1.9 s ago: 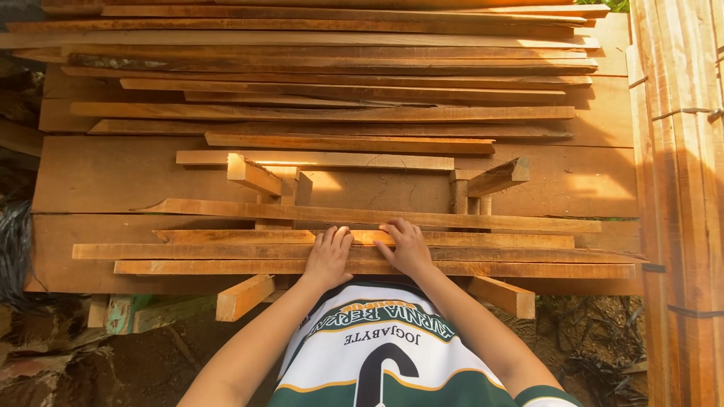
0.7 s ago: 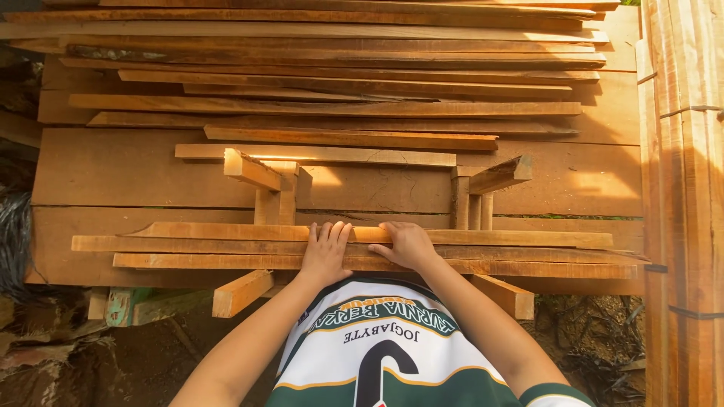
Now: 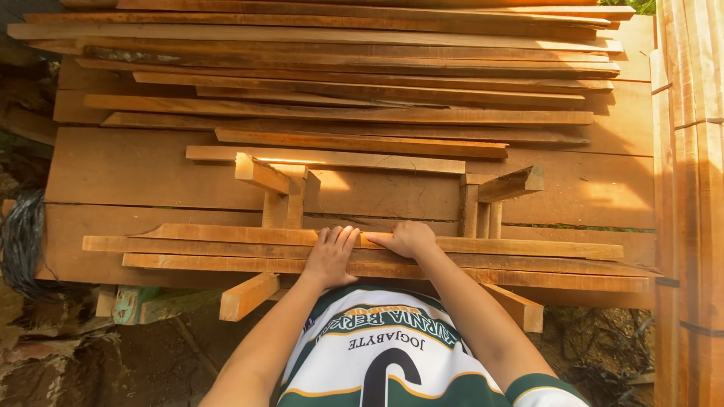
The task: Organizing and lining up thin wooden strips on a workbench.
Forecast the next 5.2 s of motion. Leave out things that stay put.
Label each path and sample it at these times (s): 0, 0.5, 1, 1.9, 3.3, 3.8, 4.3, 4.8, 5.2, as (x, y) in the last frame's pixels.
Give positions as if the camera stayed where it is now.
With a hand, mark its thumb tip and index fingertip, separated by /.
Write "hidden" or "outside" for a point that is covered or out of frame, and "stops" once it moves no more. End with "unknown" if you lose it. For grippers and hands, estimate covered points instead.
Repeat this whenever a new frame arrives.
long orange-brown wooden strip: (342, 113) (342, 113) (342, 113) (379, 117) (364, 284) (366, 280) (370, 288) (366, 286) (362, 284)
left hand: (351, 279)/(356, 229) (355, 288)/(358, 239) (363, 207)/(356, 202) (330, 129)/(331, 115) (344, 290)/(345, 274) stops
right hand: (368, 238)/(398, 244) (370, 246)/(399, 253) (386, 196)/(393, 190) (416, 128)/(419, 109) (411, 295)/(414, 278) (414, 292)/(415, 273) (406, 302)/(415, 282) (399, 294)/(409, 275) (402, 295)/(405, 277)

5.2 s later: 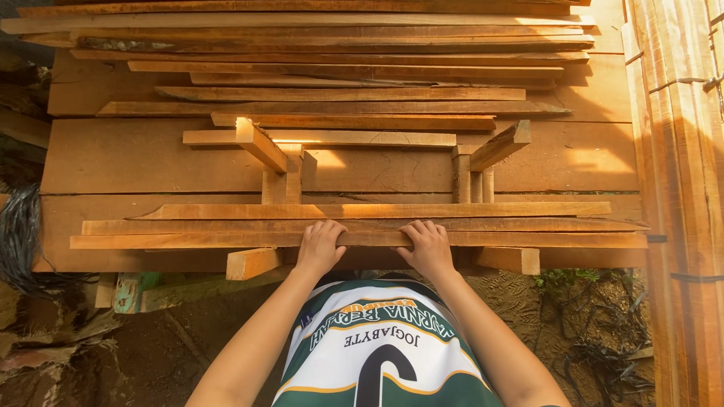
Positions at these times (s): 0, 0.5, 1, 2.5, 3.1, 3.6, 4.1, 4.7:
left hand: (343, 249)/(344, 232) (350, 248)/(341, 234) (356, 251)/(348, 237) (351, 251)/(351, 232) (350, 247)/(351, 231) (353, 248)/(347, 231) (359, 208)/(344, 209) (357, 164)/(350, 160)
right hand: (399, 250)/(402, 231) (389, 247)/(402, 233) (387, 247)/(398, 237) (347, 212)/(370, 212) (347, 209)/(369, 205) (346, 212)/(369, 206) (381, 211)/(392, 205) (391, 156)/(401, 142)

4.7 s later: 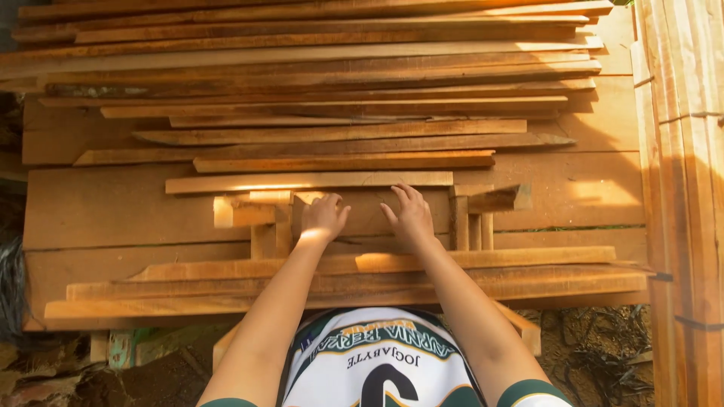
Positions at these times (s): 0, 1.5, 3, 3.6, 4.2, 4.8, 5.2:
dark wooden strip with pointed ends: (326, 148) (345, 162) (364, 287) stops
left hand: (347, 210)/(339, 203) (336, 173)/(335, 160) (355, 297)/(350, 278) (354, 293)/(348, 270) (353, 303)/(350, 272) (358, 303)/(347, 272) (359, 313)/(347, 272)
right hand: (382, 207)/(392, 188) (397, 173)/(405, 149) (393, 295)/(401, 276) (392, 293)/(402, 284) (385, 294)/(389, 276) stops

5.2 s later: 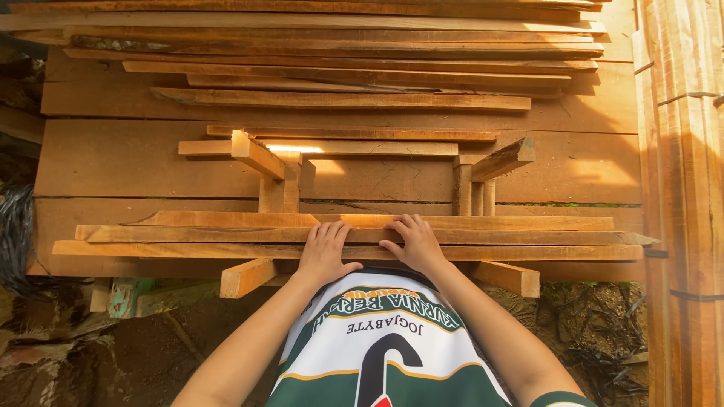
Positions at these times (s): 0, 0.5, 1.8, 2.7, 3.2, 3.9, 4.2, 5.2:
long orange-brown wooden strip: (348, 252) (353, 252) (341, 222) (354, 220) stops
dark wooden strip with pointed ends: (369, 235) (374, 236) (372, 238) (375, 237) (376, 251) stops
left hand: (358, 266)/(350, 226) (350, 261)/(350, 246) (357, 235)/(351, 217) (345, 249)/(350, 229) (349, 262)/(346, 240) (341, 260)/(345, 242) (345, 261)/(342, 246) (351, 263)/(347, 244)
right hand: (383, 243)/(387, 228) (391, 261)/(390, 244) (382, 229)/(383, 214) (388, 245)/(387, 225) (390, 260)/(391, 241) (392, 262)/(393, 241) (397, 261)/(401, 242) (381, 264)/(388, 244)

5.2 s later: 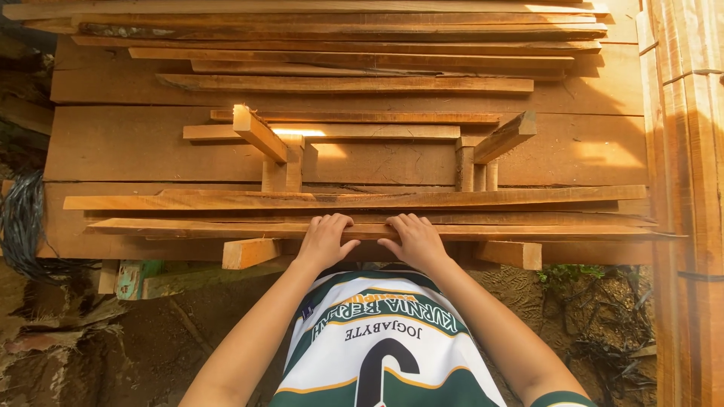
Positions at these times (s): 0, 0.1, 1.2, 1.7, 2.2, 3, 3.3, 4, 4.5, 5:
long orange-brown wooden strip: (356, 200) (356, 200) (359, 195) (343, 172) (366, 171) stops
dark wooden strip with pointed ends: (382, 230) (382, 229) (383, 235) (376, 243) (385, 235) stops
long pale wooden strip: (303, 6) (303, 6) (303, 6) (303, 6) (303, 6) (335, 11) (335, 11) (330, 54) (354, 53) (355, 196)
left hand: (353, 243)/(349, 225) (351, 241)/(352, 223) (354, 246)/(351, 230) (362, 236)/(356, 222) (364, 30)/(348, 10) (331, 23)/(313, 7) (331, 25)/(314, 8) (323, 56)/(319, 41) (346, 60)/(315, 56) (350, 208)/(350, 198)
right hand: (383, 243)/(390, 224) (385, 241)/(390, 221) (374, 205)/(378, 191) (372, 184)/(373, 166) (382, 46)/(399, 21) (390, 24)/(406, 2) (385, 22)/(407, 2) (403, 69)/(402, 50) (433, 57)/(447, 54) (398, 205)/(414, 190)

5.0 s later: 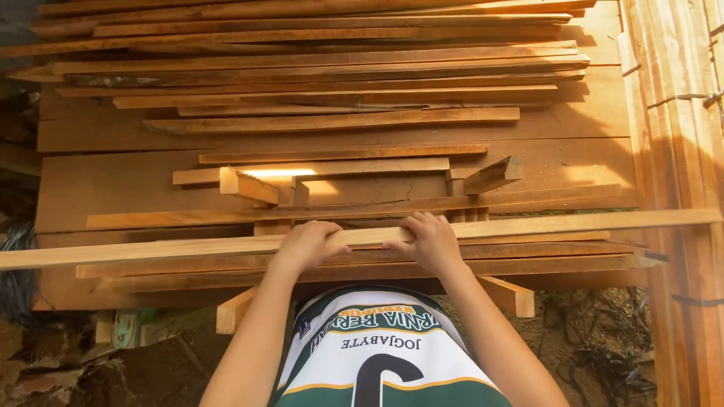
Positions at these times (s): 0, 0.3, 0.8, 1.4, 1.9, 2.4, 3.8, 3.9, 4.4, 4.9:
long pale wooden strip: (345, 237) (353, 245) (330, 248) (329, 255) (328, 254) (328, 253) stops
left hand: (341, 253)/(340, 241) (345, 258)/(340, 239) (329, 259)/(326, 243) (359, 278)/(338, 229) (359, 258)/(340, 232) (360, 263)/(341, 229) (358, 233)/(339, 228) (358, 233)/(339, 228) (357, 232)/(339, 228) (361, 252)/(339, 224)
right hand: (387, 245)/(402, 228) (383, 256)/(393, 238) (370, 258)/(377, 241) (372, 261)/(379, 248) (373, 259)/(379, 246) (372, 261)/(384, 245) (365, 259)/(371, 242) (365, 259)/(369, 242) (362, 256)/(366, 247) (361, 254)/(362, 245)

